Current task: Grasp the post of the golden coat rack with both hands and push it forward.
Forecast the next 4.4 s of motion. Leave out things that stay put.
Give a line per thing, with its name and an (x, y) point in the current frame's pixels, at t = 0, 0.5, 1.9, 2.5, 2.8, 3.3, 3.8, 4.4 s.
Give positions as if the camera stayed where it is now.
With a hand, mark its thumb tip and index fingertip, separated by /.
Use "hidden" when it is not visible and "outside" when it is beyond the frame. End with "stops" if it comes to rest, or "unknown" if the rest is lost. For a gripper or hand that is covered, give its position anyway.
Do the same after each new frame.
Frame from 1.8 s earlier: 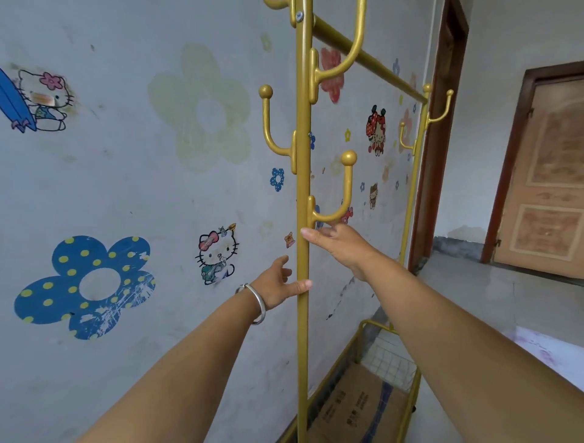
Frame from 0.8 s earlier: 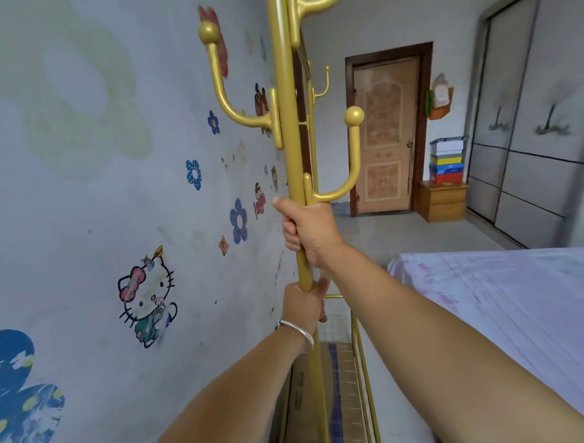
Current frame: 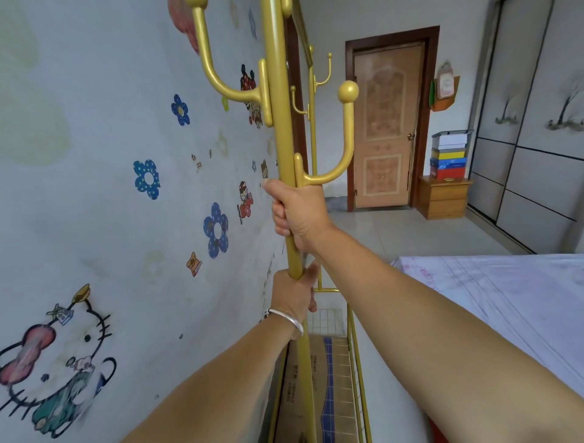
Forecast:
golden metal coat rack: (287, 174) (303, 165) (343, 148) (333, 138) (330, 135) (329, 131) (332, 127) (341, 121)
left hand: (316, 269)/(311, 286) (325, 256)/(323, 270) (354, 213)/(352, 220) (344, 191)/(339, 195) (339, 184)/(334, 186) (338, 171)/(334, 173) (340, 161)/(336, 164) (348, 149)/(345, 152)
right hand: (265, 184)/(277, 199) (279, 178)/(292, 193) (329, 157)/(339, 167) (323, 146)/(329, 153) (321, 142)/(326, 147) (322, 136)/(326, 140) (326, 132)/(331, 136) (336, 126)/(340, 130)

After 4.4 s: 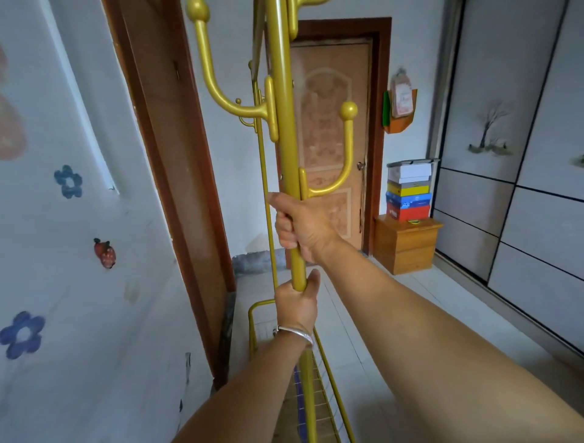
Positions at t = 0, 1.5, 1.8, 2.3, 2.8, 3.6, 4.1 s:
golden metal coat rack: (291, 183) (399, 151) (424, 147) (432, 145) (427, 140) (402, 136) (386, 135)
left hand: (317, 272)/(310, 296) (403, 195)/(404, 194) (426, 182)/(423, 187) (435, 177)/(435, 171) (432, 173)/(434, 164) (410, 161)/(409, 157) (392, 158)/(392, 154)
right hand: (267, 198)/(289, 217) (388, 151)/(397, 157) (411, 147)/(416, 155) (423, 147)/(426, 152) (421, 141)/(424, 147) (400, 138)/(405, 140) (384, 137)/(389, 139)

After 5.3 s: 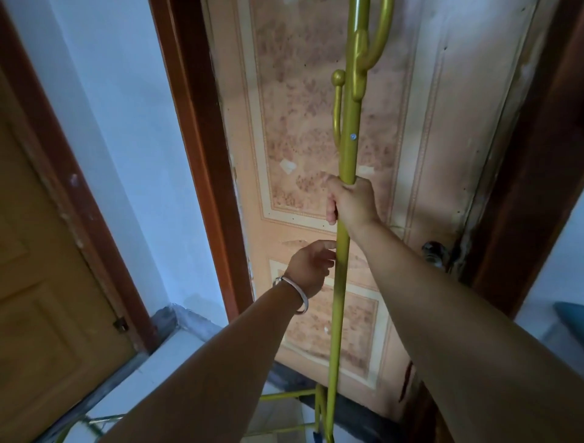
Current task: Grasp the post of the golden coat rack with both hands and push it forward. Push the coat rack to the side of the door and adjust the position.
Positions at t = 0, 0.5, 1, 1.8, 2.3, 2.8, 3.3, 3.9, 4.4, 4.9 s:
golden metal coat rack: (348, 166) (349, 177) outside outside outside outside (23, 194) (66, 174) (74, 170) (79, 163)
left hand: (315, 270)/(336, 250) (256, 297)/(274, 271) outside outside outside outside (14, 239)/(3, 235) (56, 208)/(59, 207) (70, 201)/(70, 199) (75, 196)/(69, 189)
right hand: (324, 177)/(324, 192) (329, 223)/(361, 188) outside/(16, 299) outside outside outside outside (34, 188)/(40, 189) (52, 183)/(53, 182) (60, 177)/(67, 180)

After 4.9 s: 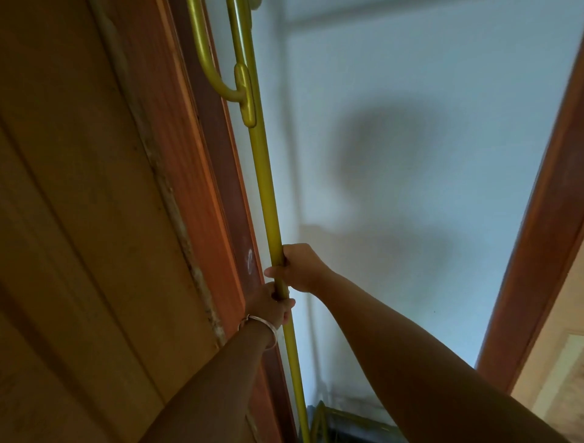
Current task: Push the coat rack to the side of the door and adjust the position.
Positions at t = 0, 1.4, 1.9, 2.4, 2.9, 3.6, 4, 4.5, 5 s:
golden metal coat rack: (273, 228) (284, 219) (288, 220) (284, 225) outside outside outside outside outside
left hand: (292, 299)/(290, 291) (297, 275)/(292, 275) (297, 275)/(294, 276) (299, 282)/(291, 277) (408, 328)/(375, 291) outside outside outside outside
right hand: (263, 267)/(277, 271) (268, 249)/(282, 250) (278, 250)/(285, 253) (284, 253)/(283, 251) (427, 291)/(417, 270) outside outside outside outside

